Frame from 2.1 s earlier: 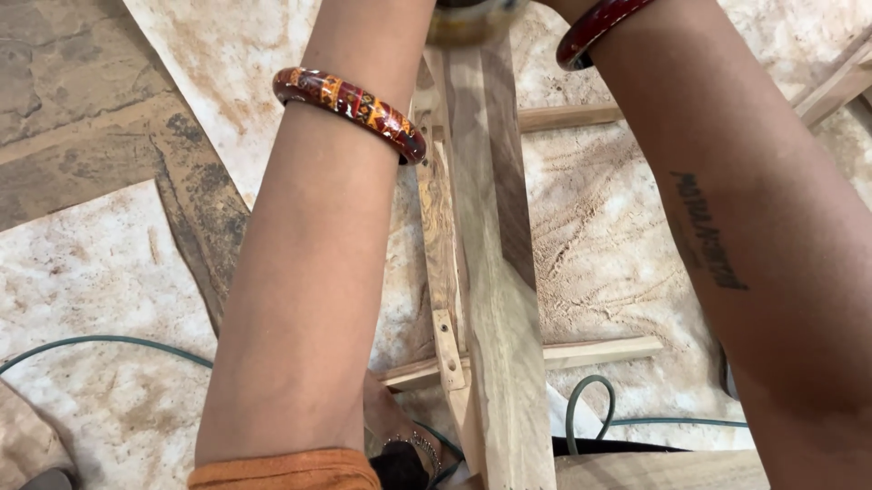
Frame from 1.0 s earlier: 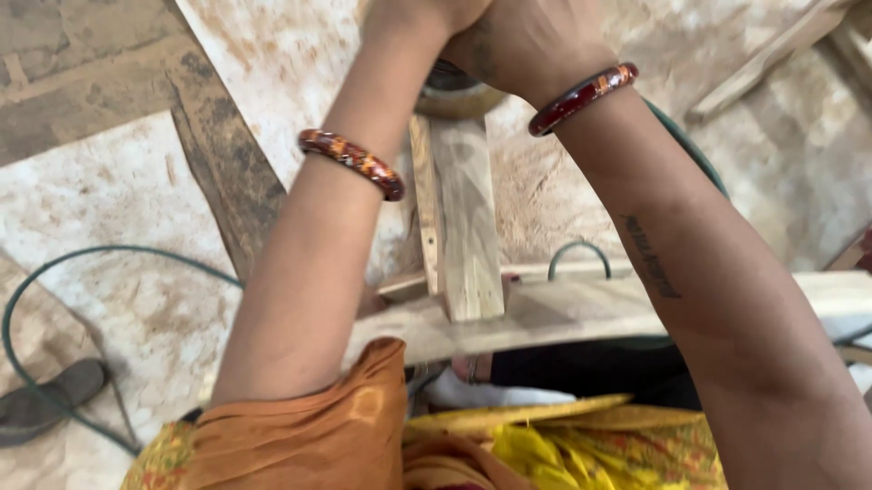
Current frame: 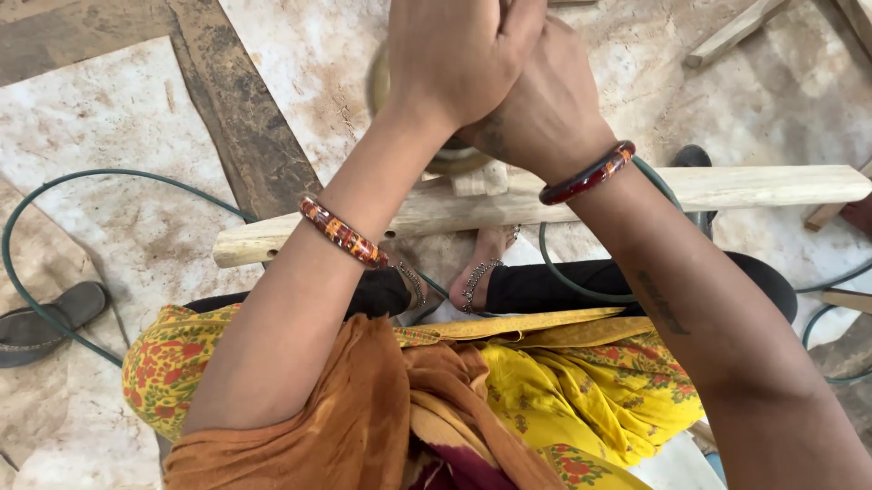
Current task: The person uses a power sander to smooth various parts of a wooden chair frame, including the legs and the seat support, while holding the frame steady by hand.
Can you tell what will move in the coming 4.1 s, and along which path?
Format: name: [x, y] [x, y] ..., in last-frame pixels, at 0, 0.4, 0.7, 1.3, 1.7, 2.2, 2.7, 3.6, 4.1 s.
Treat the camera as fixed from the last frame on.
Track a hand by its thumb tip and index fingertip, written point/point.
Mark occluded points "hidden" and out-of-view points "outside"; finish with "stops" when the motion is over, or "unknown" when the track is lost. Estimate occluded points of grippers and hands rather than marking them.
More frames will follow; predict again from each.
black orbital power sander: [447, 106] [466, 121] [454, 108] [465, 111] [457, 116] [451, 106] [456, 107] [366, 206] [309, 212]
left hand: outside/[518, 20] [559, 0]/[543, 16] outside/[536, 27] outside/[545, 30] [559, 2]/[547, 14] [566, 28]/[560, 10] [568, 22]/[563, 21] outside outside
right hand: [455, 96]/[471, 40] [475, 112]/[489, 54] [473, 103]/[492, 54] [466, 107]/[499, 31] [459, 102]/[492, 35] [469, 96]/[503, 17] [466, 97]/[488, 47] [343, 199]/[333, 135] [291, 216]/[284, 148]

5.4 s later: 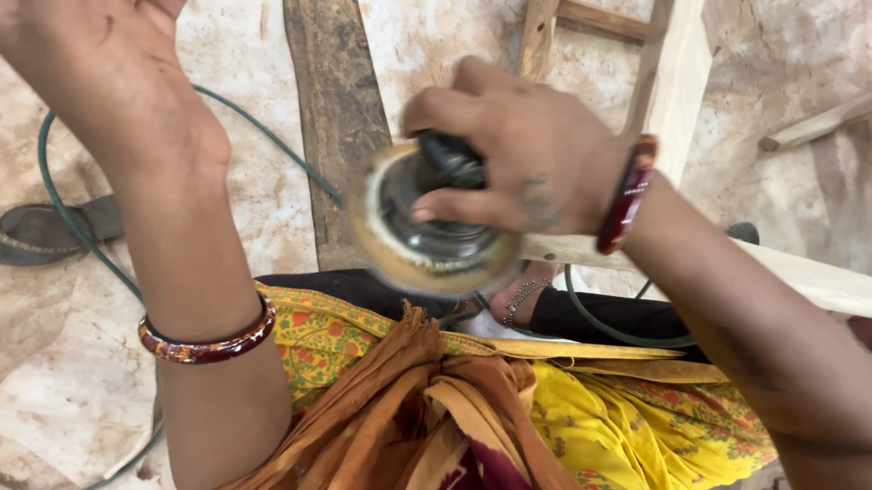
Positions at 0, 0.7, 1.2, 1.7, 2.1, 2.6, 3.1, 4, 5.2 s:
black orbital power sander: [439, 207] [563, 196] [440, 192] [470, 187] [536, 192] [371, 194] [497, 195] [538, 204] [462, 169]
left hand: outside outside outside outside outside outside/[119, 4] [88, 6]/[148, 15] [118, 47]/[149, 41] outside
right hand: [417, 214]/[415, 133] [557, 197]/[555, 132] [417, 194]/[415, 115] [442, 181]/[452, 119] [522, 181]/[526, 118] [342, 188]/[341, 111] [487, 188]/[493, 121] [531, 193]/[529, 141] [438, 168]/[448, 101]

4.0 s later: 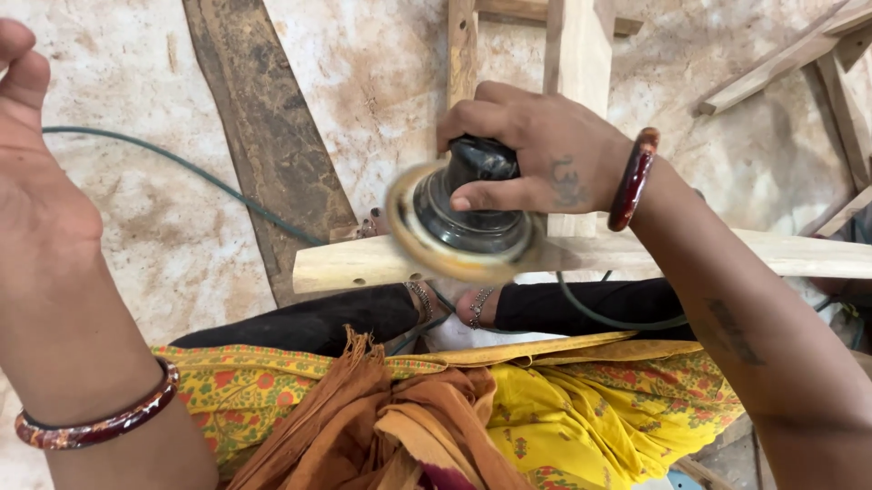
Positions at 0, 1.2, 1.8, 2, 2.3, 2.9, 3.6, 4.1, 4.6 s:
black orbital power sander: [466, 208] [381, 182] [335, 192] [283, 205] [277, 210] [315, 212] [364, 208] [406, 182] [297, 174]
left hand: outside/[4, 78] outside outside [7, 23]/[40, 5] [360, 264]/[336, 203] [277, 93]/[291, 102] [409, 314]/[410, 276] [466, 200]/[465, 186] [328, 98]/[329, 109]
right hand: [454, 198]/[450, 144] [353, 184]/[355, 113] [301, 184]/[300, 109] [260, 210]/[219, 110] [312, 268]/[306, 220] [307, 199]/[300, 119] [388, 287]/[376, 237] [431, 213]/[431, 158] [327, 162]/[314, 100]

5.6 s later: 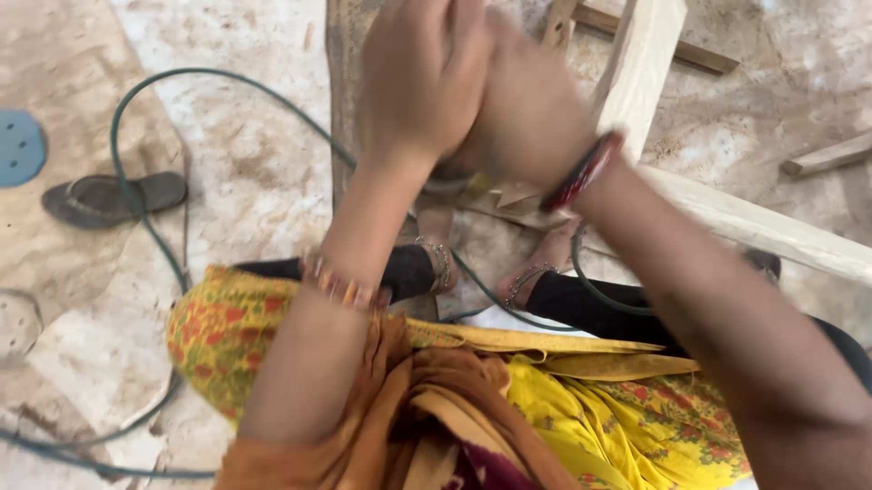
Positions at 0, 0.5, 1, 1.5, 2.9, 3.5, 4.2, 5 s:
black orbital power sander: [443, 136] [397, 128] [477, 121] [587, 192] [645, 172] [542, 141] [530, 151] [467, 158]
left hand: [451, 49]/[449, 58] [357, 178]/[380, 158] unknown
right hand: [443, 129]/[449, 68] [371, 214]/[360, 181] [455, 110]/[462, 52] [561, 279]/[562, 242] [630, 230]/[644, 209] [516, 204]/[520, 193] [504, 228]/[500, 203] [458, 230]/[454, 215]

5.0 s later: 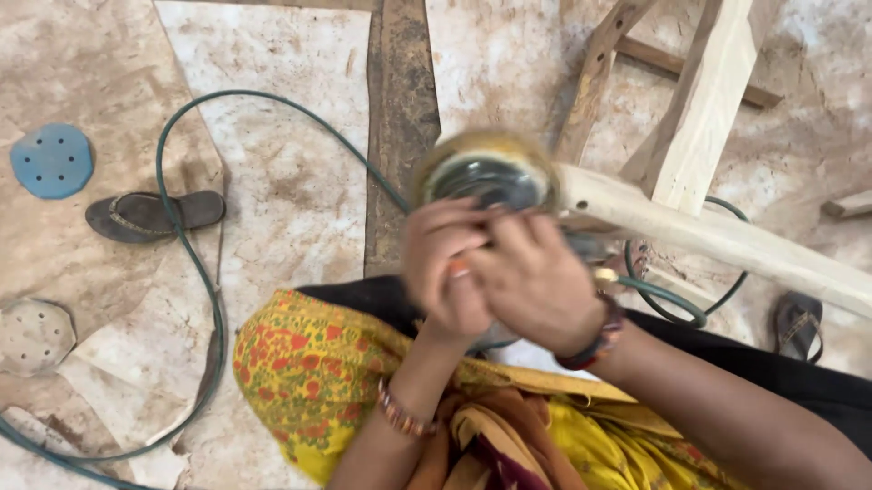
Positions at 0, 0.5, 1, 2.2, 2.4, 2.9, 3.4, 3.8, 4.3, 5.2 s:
black orbital power sander: [488, 193] [472, 167] [439, 178] [646, 193] [637, 251] [787, 213] [801, 225] [802, 235] [769, 297] [832, 328]
left hand: [466, 254]/[483, 233] [495, 38]/[497, 55] [388, 246]/[415, 209] [638, 175]/[628, 187] [661, 324]/[657, 289] [823, 196]/[802, 206] [865, 257]/[851, 256] outside [855, 389]/[842, 375] outside
right hand: [477, 260]/[473, 246] [480, 158]/[476, 114] [419, 253]/[400, 237] [596, 253]/[615, 208] [596, 324]/[602, 300] [734, 253]/[761, 210] [757, 291]/[775, 261] [780, 281]/[829, 228] [735, 366]/[761, 339] [783, 395]/[808, 370]

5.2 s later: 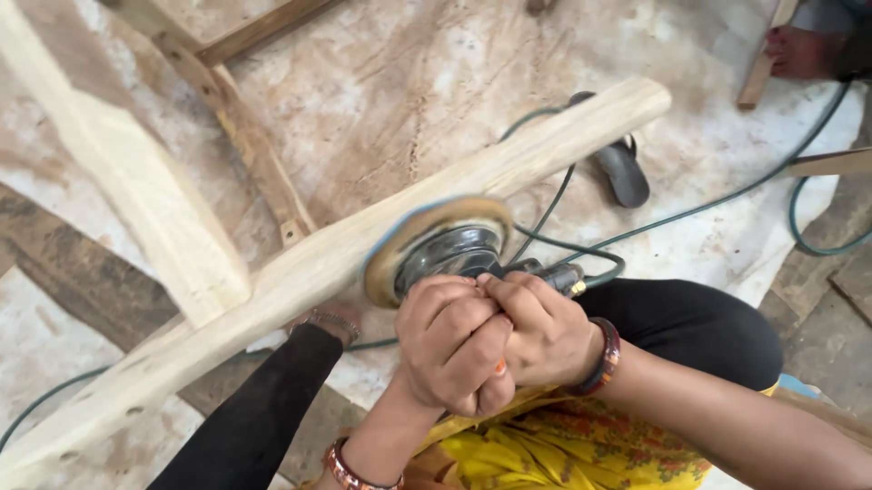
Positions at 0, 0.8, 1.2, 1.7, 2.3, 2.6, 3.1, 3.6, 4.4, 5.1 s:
black orbital power sander: [447, 261] [444, 205] [536, 167] [494, 157] [648, 130] [464, 195] [502, 143] [537, 91] [380, 177] [501, 112]
left hand: [508, 346]/[510, 311] [434, 242]/[446, 241] [640, 197]/[641, 168] [509, 170]/[516, 175] [434, 138]/[416, 107] [307, 185]/[305, 208] [300, 171]/[298, 191] [196, 153]/[140, 109] [261, 101]/[155, 65] [276, 100]/[182, 58]
right hand: [481, 330]/[476, 298] [456, 287]/[442, 241] [573, 227]/[573, 182] [483, 235]/[482, 188] [622, 168]/[663, 155] [465, 249]/[469, 237] [483, 197]/[501, 177] [505, 81]/outside [328, 157]/[367, 119] [448, 86]/[488, 43]

